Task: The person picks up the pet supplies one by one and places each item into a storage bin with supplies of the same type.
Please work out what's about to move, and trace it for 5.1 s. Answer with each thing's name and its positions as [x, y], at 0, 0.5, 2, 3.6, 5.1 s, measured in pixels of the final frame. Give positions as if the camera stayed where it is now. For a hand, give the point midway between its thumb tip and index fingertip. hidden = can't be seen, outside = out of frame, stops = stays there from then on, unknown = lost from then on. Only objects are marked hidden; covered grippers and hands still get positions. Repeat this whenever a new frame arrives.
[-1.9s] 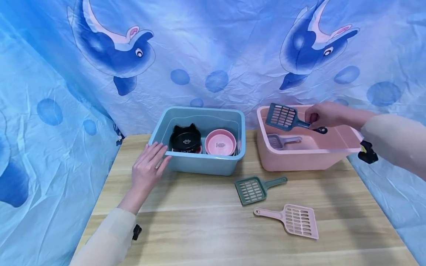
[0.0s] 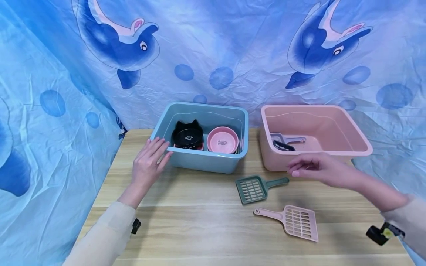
green litter scoop: [257, 188] [257, 188] [256, 188] [302, 143] [298, 143]
right hand: [289, 171] [279, 186] [277, 179] [331, 122] [319, 116]

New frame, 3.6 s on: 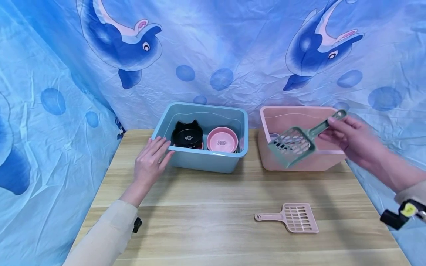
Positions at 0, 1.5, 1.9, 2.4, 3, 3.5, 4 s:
right hand: [327, 122] [315, 117] [314, 116] [306, 118] [287, 160] [268, 183] [262, 195]

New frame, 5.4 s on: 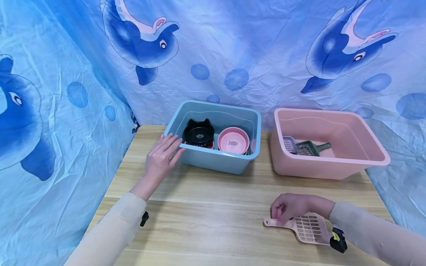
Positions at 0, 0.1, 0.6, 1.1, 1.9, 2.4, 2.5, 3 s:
pink litter scoop: [304, 227] [304, 227] [302, 221] [310, 190] [333, 130] [323, 142] [324, 143] [315, 154]
right hand: [276, 226] [276, 226] [274, 212] [283, 173] [304, 118] [303, 131] [304, 135] unknown

